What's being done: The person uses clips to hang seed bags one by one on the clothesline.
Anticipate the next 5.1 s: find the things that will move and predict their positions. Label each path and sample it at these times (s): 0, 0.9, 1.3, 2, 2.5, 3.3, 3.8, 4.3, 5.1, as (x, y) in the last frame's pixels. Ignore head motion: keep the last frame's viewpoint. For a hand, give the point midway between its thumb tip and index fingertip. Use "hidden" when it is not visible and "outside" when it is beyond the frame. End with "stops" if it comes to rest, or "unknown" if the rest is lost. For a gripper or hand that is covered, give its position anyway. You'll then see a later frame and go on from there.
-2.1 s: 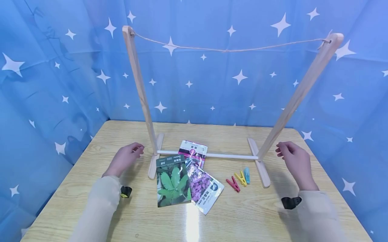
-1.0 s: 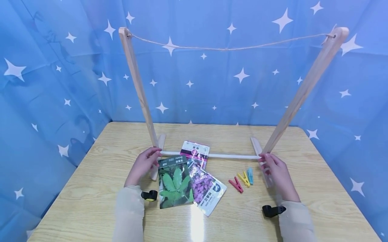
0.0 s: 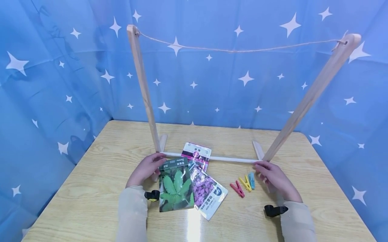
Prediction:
green leaf seed packet: (176, 185) (177, 187) (177, 184) (185, 177) (184, 167) (185, 162) (186, 165) (184, 169) (187, 175)
blue clothespin: (252, 181) (252, 181) (252, 180) (254, 178) (254, 177) (250, 176) (249, 174) stops
right hand: (260, 166) (257, 170) (258, 172) (260, 169) (260, 169) (259, 172) stops

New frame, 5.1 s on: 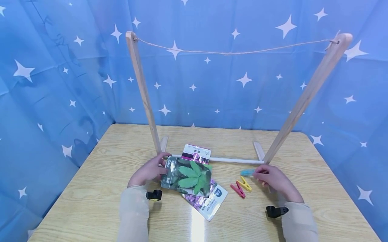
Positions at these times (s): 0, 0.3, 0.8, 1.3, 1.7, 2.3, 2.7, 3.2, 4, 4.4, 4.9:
green leaf seed packet: (187, 175) (187, 176) (187, 171) (189, 169) (190, 161) (190, 152) (191, 148) (189, 140) (188, 135) (186, 132) (188, 131)
blue clothespin: (247, 173) (250, 170) (251, 169) (250, 165) (252, 161) (251, 159) (249, 160) (254, 162) (253, 157) (254, 152) (254, 146)
left hand: (174, 163) (174, 161) (172, 159) (173, 159) (171, 156) (170, 156) (170, 155) (170, 151) (165, 146) stops
right hand: (259, 175) (262, 171) (262, 170) (262, 166) (264, 163) (264, 161) (263, 162) (265, 160) (265, 156) (264, 152) (265, 146)

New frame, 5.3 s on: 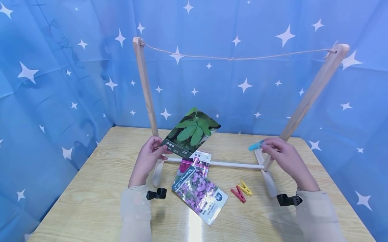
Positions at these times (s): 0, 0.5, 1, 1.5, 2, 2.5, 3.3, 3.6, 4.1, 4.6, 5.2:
green leaf seed packet: (191, 133) (192, 131) (195, 130) (198, 127) (196, 125) (195, 119) (192, 110) (194, 106) (193, 104) (184, 98) (181, 96)
blue clothespin: (256, 146) (256, 141) (257, 137) (255, 132) (253, 125) (250, 117) (252, 105) (250, 102) (243, 96) (235, 89) (224, 77)
left hand: (169, 145) (171, 144) (173, 142) (176, 139) (174, 138) (174, 134) (170, 127) (173, 125) (172, 124) (166, 122) (164, 122)
right hand: (267, 146) (267, 142) (268, 139) (266, 134) (264, 128) (261, 119) (264, 106) (263, 103) (255, 96) (247, 86) (236, 74)

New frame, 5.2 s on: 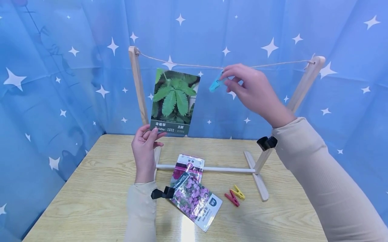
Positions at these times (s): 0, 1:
blue clothespin: (216, 84) (205, 62)
right hand: (228, 82) (216, 55)

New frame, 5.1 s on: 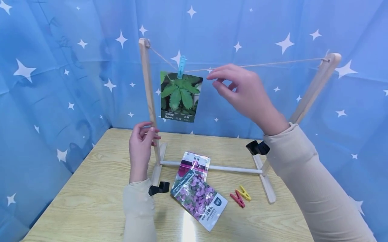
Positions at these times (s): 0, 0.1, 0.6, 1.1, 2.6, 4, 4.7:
left hand: (156, 125) (158, 125) (183, 130) (197, 138) (197, 140) (201, 160) (198, 168)
right hand: (215, 80) (218, 82) (227, 98) (231, 121) (254, 157) (245, 176) (243, 183)

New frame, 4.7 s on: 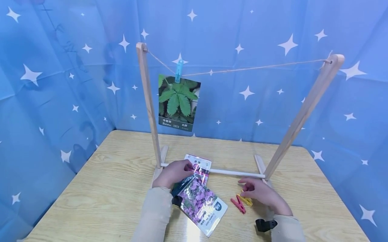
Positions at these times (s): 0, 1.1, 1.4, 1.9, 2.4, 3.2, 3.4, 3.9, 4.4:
yellow clothespin: (246, 200) (247, 198) (246, 197) (246, 197) (248, 198) (251, 195) (252, 195) (253, 197) (253, 198)
left hand: (198, 171) (198, 173) (198, 174) (196, 176) (193, 176) (192, 175) (190, 175) (187, 173) (187, 173)
right hand: (244, 188) (241, 191) (242, 192) (242, 191) (242, 191) (249, 190) (251, 192) (254, 193) (255, 192)

